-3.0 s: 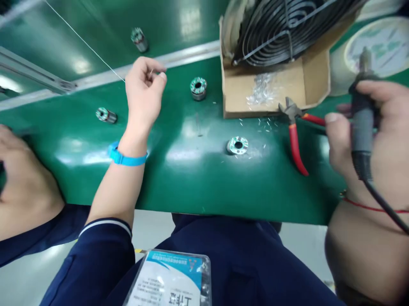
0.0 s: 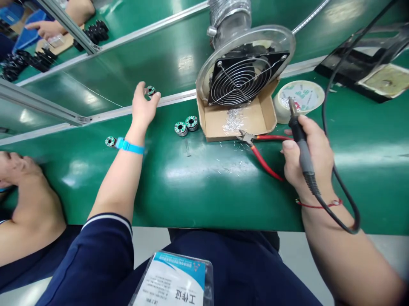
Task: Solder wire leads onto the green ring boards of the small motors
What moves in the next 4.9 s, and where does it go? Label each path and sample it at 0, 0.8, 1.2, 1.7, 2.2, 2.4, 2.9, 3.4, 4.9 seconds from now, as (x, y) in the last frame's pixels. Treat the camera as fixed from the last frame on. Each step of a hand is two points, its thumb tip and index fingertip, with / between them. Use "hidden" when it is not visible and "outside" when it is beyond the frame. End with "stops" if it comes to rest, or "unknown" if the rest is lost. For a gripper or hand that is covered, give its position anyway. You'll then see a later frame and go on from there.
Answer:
soldering iron: (302, 144) (269, 173) (263, 175) (242, 168) (266, 181) (282, 190) (278, 190) (272, 191) hidden
thin silver solder wire: (105, 99) (140, 132) (144, 134) (139, 121) (155, 119) (163, 120) (165, 126) (169, 130) (162, 132)
small motor with green ring board: (150, 92) (127, 121) stops
small motor with green ring board: (181, 129) (226, 179) (228, 186) (221, 170) (224, 165) (224, 165) (224, 165) (224, 165) (220, 165)
left hand: (163, 96)/(151, 87) (227, 191)/(233, 170) (233, 201)/(236, 178) (219, 176)/(224, 163) (203, 163)/(211, 162) (206, 165)/(218, 160) (207, 165)/(218, 160) (209, 164)/(220, 160) (221, 171)/(229, 157)
right hand: (280, 145)/(296, 117) (235, 172)/(234, 144) (230, 176)/(226, 151) (220, 174)/(225, 149) (245, 176)/(241, 156) (264, 185)/(264, 170) (263, 183)/(261, 176) (255, 185)/(255, 177) unknown

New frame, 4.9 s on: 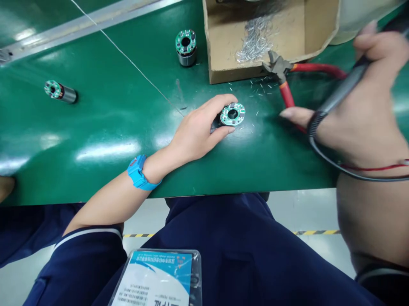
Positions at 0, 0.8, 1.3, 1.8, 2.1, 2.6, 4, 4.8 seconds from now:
soldering iron: hidden (321, 105) (358, 61) (371, 63) (377, 64) (392, 77) (283, 105) (233, 115)
red-handled side cutters: (291, 76) (266, 122) (292, 74) stops
thin silver solder wire: (131, 62) (128, 61) (105, 32) outside outside outside outside outside
small motor with green ring board: (186, 47) (186, 47) (186, 47) (186, 47) (186, 47) (182, 65) (234, 123) hidden
small motor with green ring board: (231, 115) (224, 115) (229, 109) outside outside outside stops
left hand: (226, 128)/(239, 107) (229, 128)/(230, 108) (222, 126)/(234, 96) outside outside (194, 88)/(190, 54) (234, 142)/(236, 122) outside

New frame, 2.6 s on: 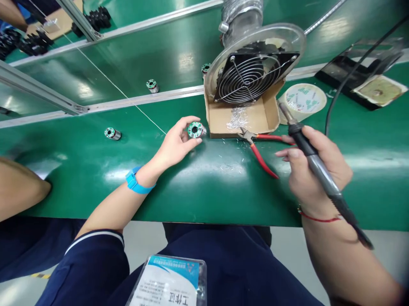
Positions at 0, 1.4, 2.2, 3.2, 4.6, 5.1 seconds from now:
soldering iron: (310, 153) (252, 161) (226, 160) (251, 160) (281, 169) (298, 161)
thin silver solder wire: (121, 92) (137, 103) (113, 72) (140, 101) (166, 121) (167, 123)
small motor with green ring board: (196, 130) (224, 167) hidden (226, 156) (230, 154) (230, 154)
small motor with green ring board: (206, 70) (206, 70) (163, 79) (193, 120) stops
left hand: (202, 141)/(201, 123) (227, 179)/(228, 166) (167, 86)/(163, 73) (218, 166)/(224, 153) (224, 156)/(229, 148) (226, 158)/(229, 147)
right hand: (284, 153)/(300, 129) (223, 174)/(234, 143) (227, 161)/(217, 152) (228, 161)/(230, 147) (275, 164)/(268, 156) unknown

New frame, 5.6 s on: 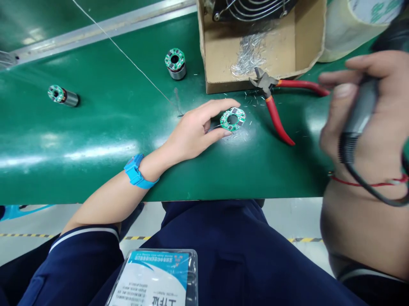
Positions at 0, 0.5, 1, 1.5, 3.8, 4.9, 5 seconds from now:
soldering iron: (364, 102) (319, 102) (311, 108) (333, 83) (327, 83) (343, 84) (340, 85)
red-handled side cutters: (278, 94) (272, 123) (263, 130) (287, 86) (275, 100) stops
thin silver solder wire: (128, 57) (122, 64) (114, 68) (112, 58) outside (74, 42) (73, 37)
small motor with green ring board: (232, 120) (228, 123) (222, 124) (225, 117) outside stops
small motor with green ring board: (63, 96) (63, 96) (63, 96) (63, 96) (63, 96) (152, 73) (164, 64)
left hand: (232, 129)/(240, 110) (238, 137)/(228, 118) (231, 136)/(226, 120) (229, 128)/(229, 104) unknown
right hand: (300, 108)/(335, 57) (279, 138)/(282, 111) (271, 143)/(277, 117) (274, 110)/(310, 74) (306, 79)/(321, 53) (316, 76)/(339, 54) (315, 80)/(336, 57)

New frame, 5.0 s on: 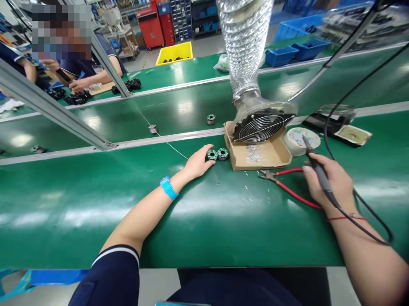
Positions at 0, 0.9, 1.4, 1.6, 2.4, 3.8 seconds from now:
soldering iron: (319, 171) (337, 176) (335, 202) (317, 194) (303, 200) (326, 202)
thin silver solder wire: (166, 141) (152, 133) (179, 142) (197, 150) (216, 162) (200, 150)
small motor with green ring board: (211, 119) (191, 157) (243, 196) (268, 206) (275, 211) (255, 187)
left hand: (212, 163)/(212, 146) (191, 161)/(188, 149) (245, 207)/(242, 187) (274, 222)/(270, 200) (282, 230)/(282, 211) (240, 190)/(246, 178)
right hand: (302, 167)/(307, 157) (319, 177)/(319, 163) (301, 202)/(304, 174) (284, 200)/(284, 170) (276, 200)/(269, 186) (297, 196)/(297, 187)

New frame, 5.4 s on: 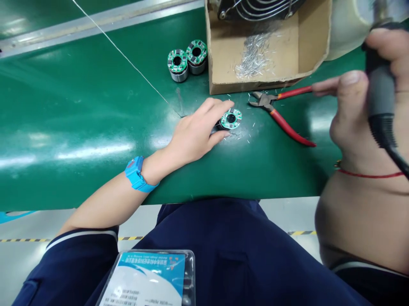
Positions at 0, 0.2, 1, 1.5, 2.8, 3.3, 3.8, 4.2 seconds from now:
soldering iron: (381, 81) (346, 81) (295, 121) (310, 80) (352, 97) (321, 111) (308, 114) (299, 113)
red-handled side cutters: (279, 106) (279, 106) (267, 135) (279, 86) (366, 87) stops
thin silver solder wire: (128, 59) (124, 61) (127, 64) outside outside (43, 25) (60, 28) (66, 18)
small motor with green ring board: (230, 120) (229, 122) (230, 129) outside hidden hidden hidden hidden
small motor with green ring board: hidden hidden hidden outside (159, 101) (252, 136) (257, 146) (245, 131)
left hand: (224, 135)/(235, 111) (223, 135)/(237, 114) (232, 141)/(234, 119) (171, 21)/(159, 3) (162, 111)/(162, 96) (235, 158)/(245, 127) (242, 164)/(250, 136) (233, 151)/(240, 128)
right hand: (343, 86)/(366, 39) (277, 128)/(323, 69) (266, 143)/(268, 126) (263, 103)/(286, 81) (312, 90)/(343, 53) (250, 124)/(271, 56) (251, 129)/(262, 82) (235, 135)/(265, 78)

